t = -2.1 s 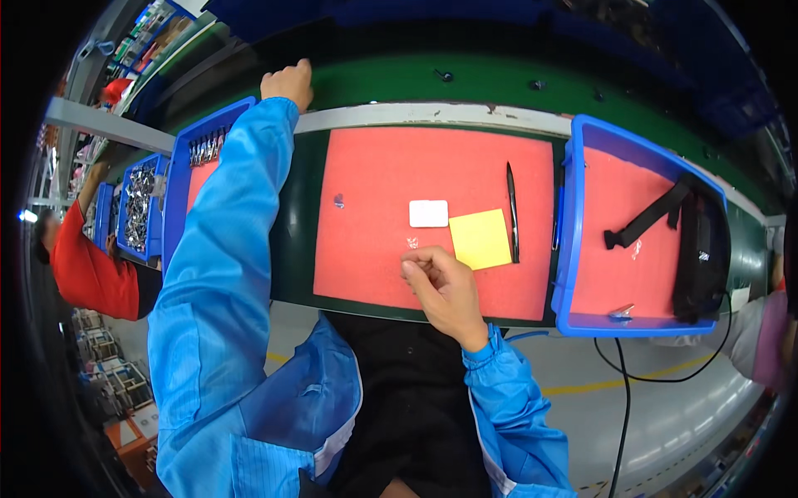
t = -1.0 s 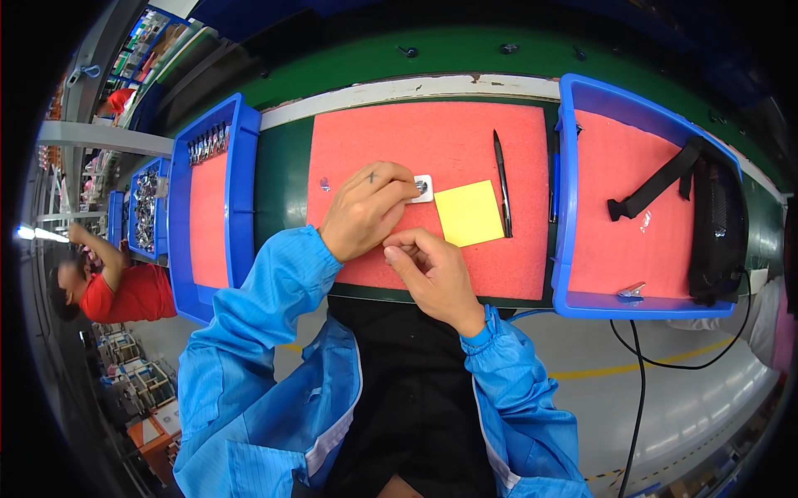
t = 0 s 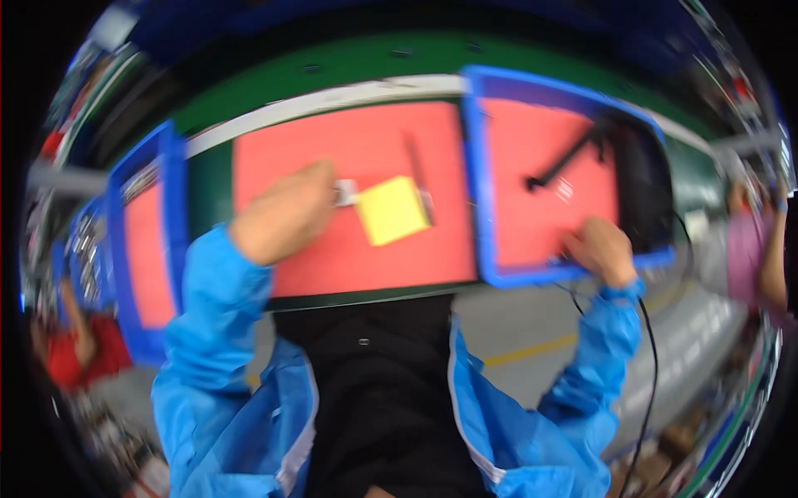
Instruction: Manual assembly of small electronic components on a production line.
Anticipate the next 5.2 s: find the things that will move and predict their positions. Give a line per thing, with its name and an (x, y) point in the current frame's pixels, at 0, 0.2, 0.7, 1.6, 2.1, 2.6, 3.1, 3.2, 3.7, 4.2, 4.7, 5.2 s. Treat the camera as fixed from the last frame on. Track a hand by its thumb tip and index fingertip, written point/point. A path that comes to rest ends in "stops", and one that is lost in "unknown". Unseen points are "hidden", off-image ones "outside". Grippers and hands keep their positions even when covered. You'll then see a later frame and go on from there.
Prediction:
dark blue earbud: (339, 192) (344, 191) (367, 186) (295, 218) (326, 245) (357, 241) (195, 226) (161, 177) hidden hidden hidden hidden
metal spring clip with pale blue tips: (569, 258) (570, 258) (522, 218) (363, 229) (359, 247) (386, 249) (194, 236) (159, 186) hidden hidden hidden hidden
dark blue earbud: (312, 67) (312, 67) (312, 67) (312, 67) (312, 67) (312, 67) (312, 67) (312, 67) (312, 67) (312, 67) (312, 67) (320, 98)
metal spring clip with grey-blue tips: hidden hidden hidden hidden hidden hidden hidden hidden hidden hidden (517, 142) (401, 288)
left hand: (328, 195)/(322, 189) (365, 220)/(365, 209) (353, 208)/(348, 194) (289, 241)/(268, 218) (305, 265)/(297, 237) (329, 283)/(323, 236) (200, 246)/(183, 236) (166, 191)/(151, 196) (169, 160)/(159, 164) (176, 130)/(163, 137) (342, 173)/(335, 156) (257, 86)/(258, 72)
right hand: (564, 238)/(586, 237) (580, 236)/(596, 245) (536, 218)/(542, 239) (368, 252)/(377, 239) (376, 266)/(381, 247) (361, 277)/(359, 235) (305, 274)/(308, 250) (323, 259)/(328, 243) (450, 240)/(453, 233) (513, 126)/(516, 113) (551, 153)/(540, 152) (428, 282)/(420, 276)

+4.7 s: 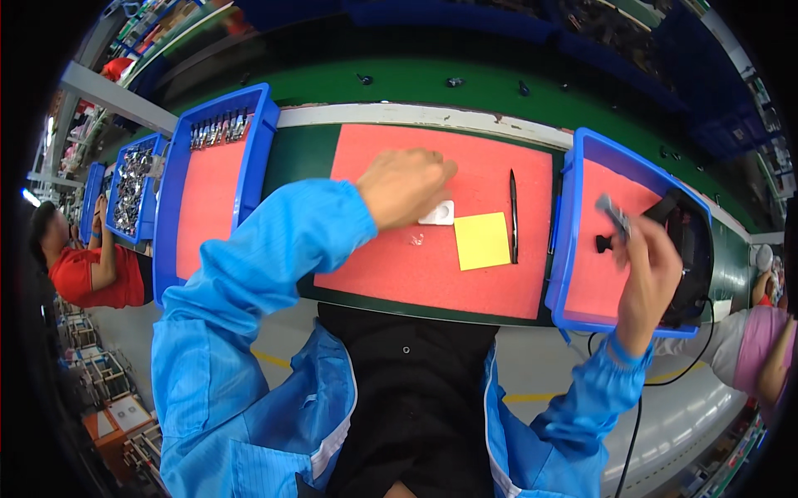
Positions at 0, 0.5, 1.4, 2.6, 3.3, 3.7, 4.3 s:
dark blue earbud: (365, 80) (396, 115) (470, 211) hidden (475, 224) (461, 242) (445, 250)
metal spring clip with grey-blue tips: (615, 215) (482, 314) (476, 304) (479, 297) (494, 256) (479, 266) (471, 273)
left hand: (440, 193)/(436, 174) (360, 80)/(363, 66) (453, 253)/(457, 224) (433, 209)/(432, 201) (441, 246)/(449, 226) (434, 267)/(446, 245) (431, 280)/(439, 260)
right hand: (631, 228)/(621, 224) (503, 315)/(497, 308) (497, 305)/(489, 297) (485, 309)/(479, 302) (493, 272)/(506, 268) (479, 277)/(496, 271) (468, 291)/(480, 270)

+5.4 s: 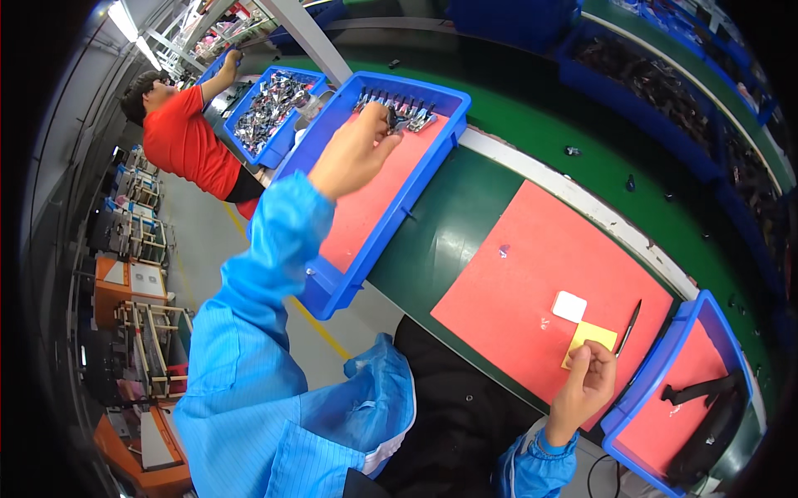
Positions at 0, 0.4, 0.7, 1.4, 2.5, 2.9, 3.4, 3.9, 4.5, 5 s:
dark blue earbud: (630, 184) (630, 184) (630, 184) (630, 184) hidden hidden (665, 218) (598, 252) (586, 294) (584, 343)
metal spring clip with pink tips: hidden hidden hidden hidden (629, 358) (626, 375) (625, 376) (616, 393) (558, 369) (573, 360)
left hand: (400, 140)/(393, 123) (443, 136)/(431, 134) (409, 118)/(400, 110) (687, 331)/(688, 319) (612, 172)/(619, 158) (600, 165)/(606, 150) (668, 223)/(683, 205) (601, 253)/(608, 247) (594, 293)/(601, 287) (595, 315)/(603, 311)
right hand: (579, 349)/(582, 345) (583, 358)/(583, 355) (565, 342)/(570, 339) (555, 341)/(561, 342) (595, 366)/(591, 356) (615, 369)/(632, 364) (618, 374)/(635, 377) (605, 392)/(611, 397) (551, 384)/(561, 375) (544, 358)/(537, 357)

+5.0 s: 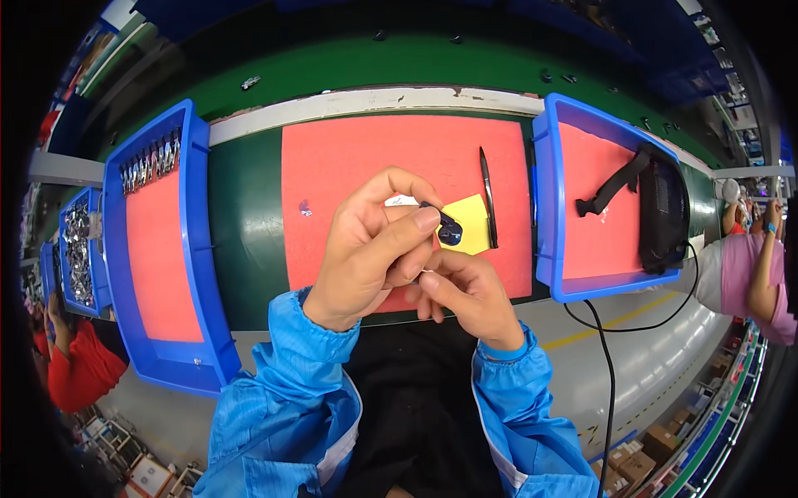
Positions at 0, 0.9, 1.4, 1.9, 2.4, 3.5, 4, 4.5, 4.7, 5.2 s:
dark blue earbud: (449, 232) (411, 209) (428, 240) (451, 247) (464, 248) (151, 174) hidden hidden hidden hidden
metal spring clip with pink tips: (438, 270) (454, 230) (444, 246) (465, 256) (475, 257) (147, 192) (128, 207) hidden hidden hidden
left hand: (423, 207)/(432, 194) (385, 228)/(383, 203) (401, 257)/(409, 215) (421, 266)/(425, 236) (434, 269)/(438, 251) (158, 200)/(151, 207) (137, 215)/(132, 227) (132, 201)/(133, 189) (132, 203)/(135, 183) (142, 204)/(147, 178)
right hand: (417, 278)/(413, 280) (461, 251)/(480, 245) (456, 262)/(471, 251) (441, 267)/(452, 231) (455, 267)/(461, 234) (423, 265)/(426, 261) (438, 247)/(442, 251) stops

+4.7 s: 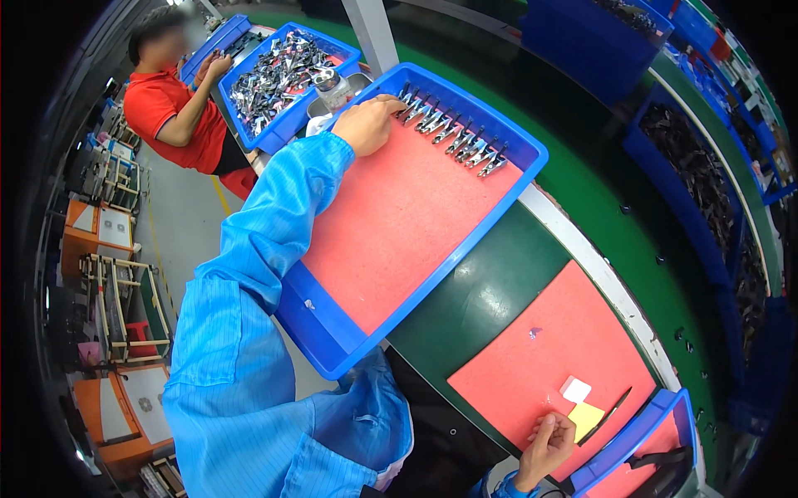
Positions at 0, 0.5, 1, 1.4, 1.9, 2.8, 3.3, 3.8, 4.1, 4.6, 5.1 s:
dark blue earbud: (626, 209) (626, 209) (626, 209) (626, 209) (594, 173) (551, 352) (552, 353) (549, 339) (531, 365) (575, 414) (574, 374)
metal spring clip with blue tips: hidden hidden hidden hidden hidden hidden hidden (594, 455) (595, 459) (588, 451) (577, 439)
left hand: (384, 119)/(401, 107) (397, 136)/(420, 122) (417, 150)/(442, 134) (442, 165)/(466, 150) (595, 191)/(608, 184) (561, 377)/(574, 376) (572, 382)/(577, 379) (568, 371)/(574, 367) (565, 391)/(565, 385) (599, 450)/(607, 438) (585, 415)/(602, 402)
right hand: (551, 415)/(548, 417) (550, 416)/(548, 417) (547, 416)/(547, 416) (544, 417)/(543, 416) (532, 413)/(535, 413) (528, 417)/(533, 415) (576, 480)/(581, 477) (594, 464)/(599, 456) (596, 464)/(599, 462) (555, 448)/(561, 443) (566, 455)/(569, 452)

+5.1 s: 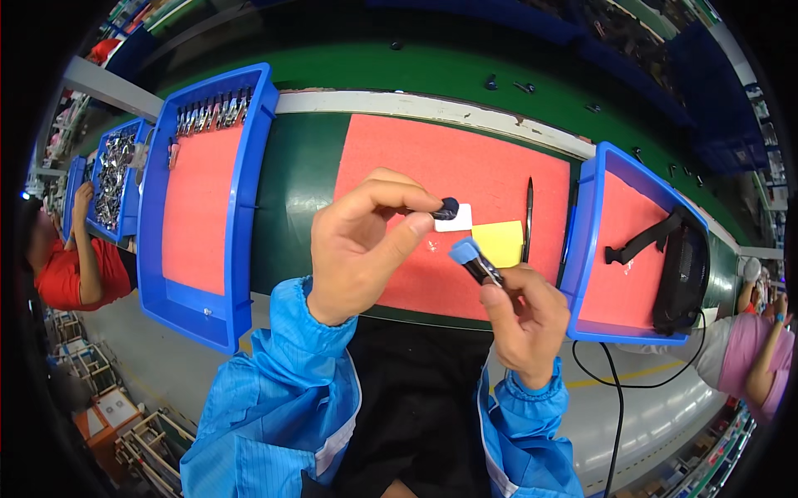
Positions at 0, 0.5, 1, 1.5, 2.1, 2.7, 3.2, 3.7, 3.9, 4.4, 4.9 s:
dark blue earbud: (448, 208) (467, 257) (482, 257) (492, 256) (417, 263) (365, 250) (181, 151) (177, 147) (175, 146) hidden hidden
metal spring clip with blue tips: (478, 264) (493, 278) (512, 283) (500, 279) (397, 291) (328, 281) (169, 164) (170, 156) (170, 156) (179, 153) (201, 148)
left hand: (425, 226)/(426, 197) (439, 261)/(454, 242) (458, 266)/(468, 243) (466, 265)/(477, 243) (404, 305)/(391, 260) (346, 274)/(328, 232) (189, 171)/(179, 168) (186, 154)/(178, 167) (186, 157)/(177, 168) (176, 146)/(166, 154) (407, 240)/(415, 213)
right hand: (477, 289)/(484, 284) (495, 291)/(512, 290) (503, 288)/(517, 282) (507, 288)/(517, 273) (404, 279)/(421, 249) (343, 255)/(356, 248) (372, 262)/(374, 254) (384, 268)/(386, 262) (385, 271)/(386, 265) (380, 276)/(385, 265) (507, 250)/(517, 239)

